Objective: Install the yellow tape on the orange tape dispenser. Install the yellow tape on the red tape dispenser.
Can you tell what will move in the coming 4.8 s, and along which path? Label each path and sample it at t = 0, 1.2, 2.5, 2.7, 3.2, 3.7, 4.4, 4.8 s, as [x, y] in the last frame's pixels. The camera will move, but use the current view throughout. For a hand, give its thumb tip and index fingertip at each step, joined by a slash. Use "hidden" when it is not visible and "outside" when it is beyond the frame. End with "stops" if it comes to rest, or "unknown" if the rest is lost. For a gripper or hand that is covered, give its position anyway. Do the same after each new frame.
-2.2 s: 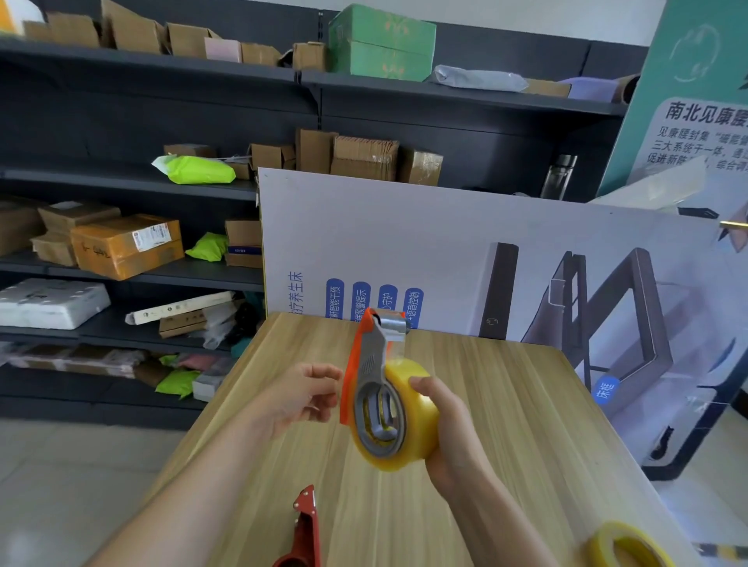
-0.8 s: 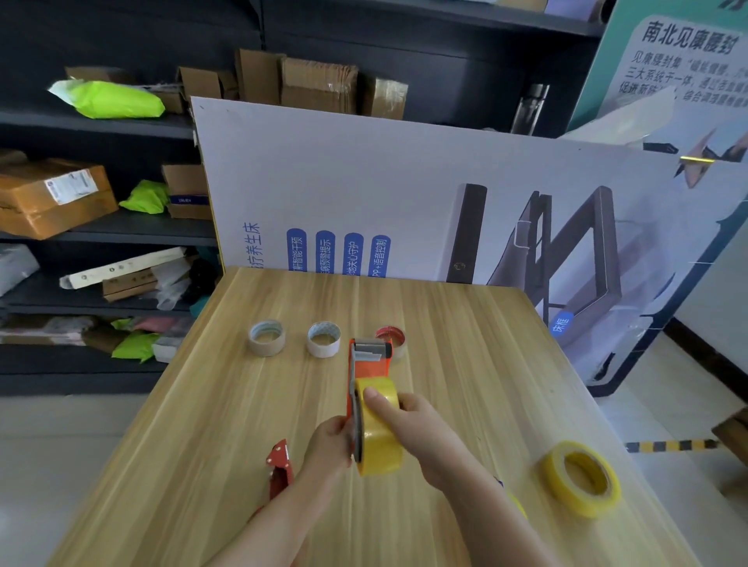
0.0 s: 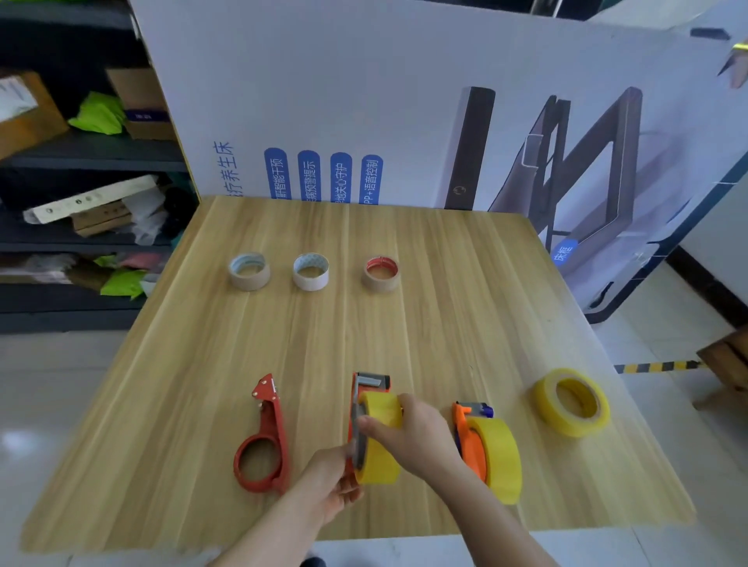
orange and grey tape dispenser with yellow tape: [374, 430] [376, 466] [374, 444] stops
yellow tape roll: [572, 402] [572, 402] [585, 396] [589, 395] [573, 353] [514, 294] [278, 280] [271, 285]
left hand: [360, 447]/[367, 461] [349, 501]/[365, 519] [539, 377]/[533, 374] [563, 386]/[545, 373] [532, 349]/[531, 328] [462, 289]/[474, 257] [271, 271]/[265, 234] [230, 248]/[237, 257]
right hand: [358, 414]/[388, 415] [351, 456]/[385, 440] [587, 403]/[596, 399] [591, 406]/[599, 401] [577, 369]/[583, 356] [494, 301]/[502, 291] [270, 308]/[294, 273] [264, 311]/[286, 274]

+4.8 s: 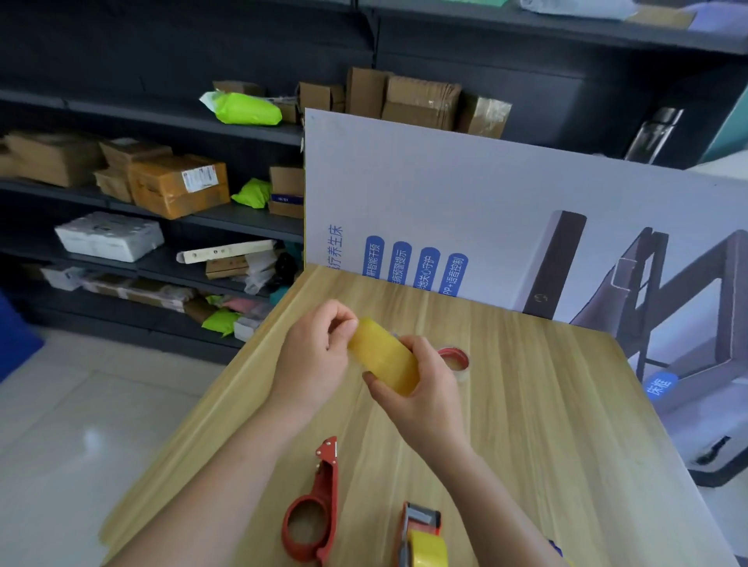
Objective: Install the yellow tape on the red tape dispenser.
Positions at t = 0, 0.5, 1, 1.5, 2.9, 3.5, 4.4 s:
yellow tape roll: [383, 357] [340, 334] [268, 360] [260, 427] [312, 500] [313, 502] [309, 507]
red tape dispenser: [317, 505] [317, 505] [317, 505] [317, 505] [343, 499] stops
left hand: [351, 319]/[356, 328] [317, 308]/[334, 298] [287, 324]/[286, 327] [279, 414]/[289, 398] [324, 485]/[325, 474] [325, 488]/[327, 473] [297, 463]/[305, 470]
right hand: [364, 376]/[387, 349] [330, 357]/[353, 336] [282, 349]/[303, 347] [315, 371]/[311, 401] [359, 477]/[350, 474] [361, 477]/[353, 473] [273, 565]/[308, 548]

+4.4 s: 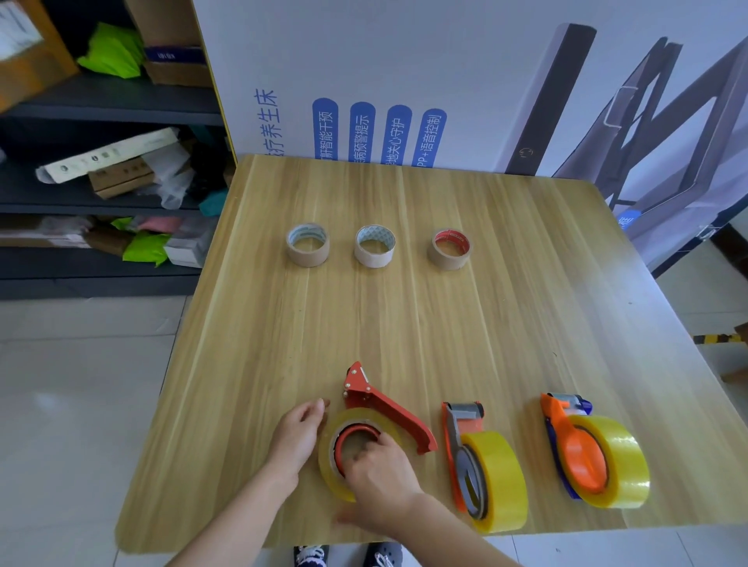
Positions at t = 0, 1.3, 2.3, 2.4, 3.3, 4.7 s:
yellow tape roll: [360, 451] [317, 310] [320, 305] [322, 307] [310, 318] [339, 314]
red tape dispenser: [376, 419] [275, 259] [282, 230] [284, 232] [264, 265] [297, 280]
left hand: [321, 401]/[330, 403] [261, 237]/[263, 212] [279, 241]/[288, 246] [272, 239]/[268, 250] [196, 139]/[200, 164] [193, 157]/[224, 175]
right hand: [334, 508]/[363, 478] [282, 339]/[315, 307] [285, 332]/[316, 268] [281, 336]/[314, 271] [265, 365]/[320, 289] [307, 342]/[348, 308]

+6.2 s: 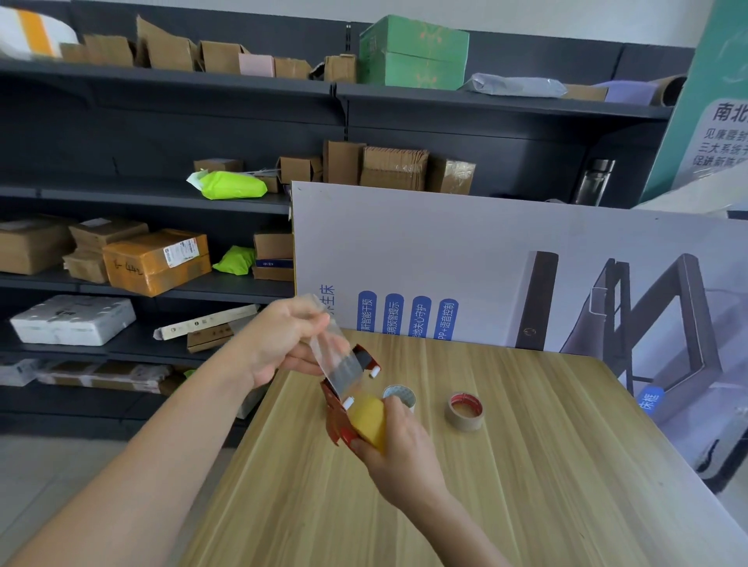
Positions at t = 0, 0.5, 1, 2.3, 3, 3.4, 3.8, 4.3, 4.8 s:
yellow tape roll: [367, 421] [355, 411] [353, 411] [350, 442] [367, 427] [372, 431] [375, 433] [380, 450] [372, 506]
red tape dispenser: [347, 394] [330, 385] [321, 395] [330, 415] [345, 401] [346, 405] [351, 408] [353, 428] [357, 510]
left hand: [327, 317]/[335, 327] [286, 256]/[294, 261] [250, 247]/[250, 248] [280, 394]/[281, 403] [313, 424]/[318, 426] [322, 441]/[330, 438] [326, 443]/[344, 441] [358, 457]/[341, 462] [345, 522]/[349, 542]
right hand: [349, 433]/[377, 420] [338, 431]/[365, 414] [341, 433]/[354, 412] [354, 438]/[359, 421] [369, 419]/[374, 409] [368, 420]/[377, 410] [365, 415]/[378, 410] [376, 422]/[389, 405] [354, 500]/[377, 436]

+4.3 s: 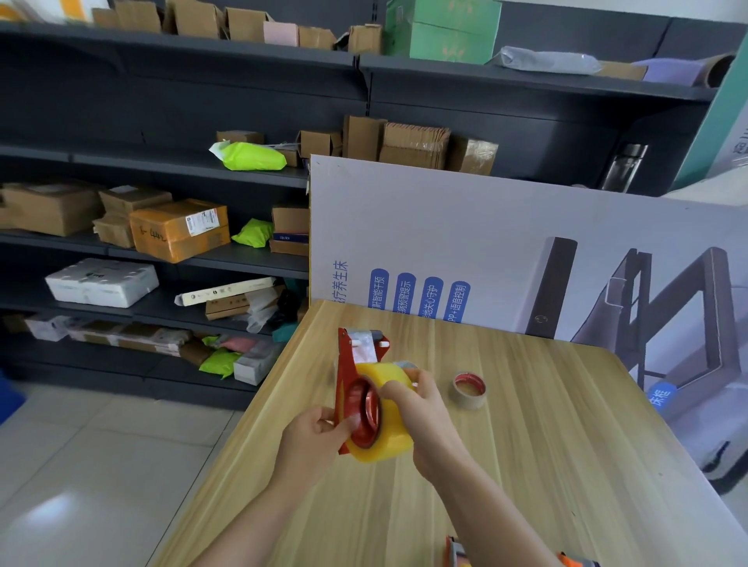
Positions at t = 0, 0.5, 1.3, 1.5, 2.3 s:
yellow tape roll: [380, 412] [369, 462] outside outside outside
red tape dispenser: [355, 389] [355, 464] outside outside outside
left hand: [358, 416]/[343, 421] [343, 475]/[346, 493] outside outside outside
right hand: [377, 383]/[391, 370] [352, 453]/[378, 399] outside/[368, 506] outside/[365, 512] outside/[356, 546]

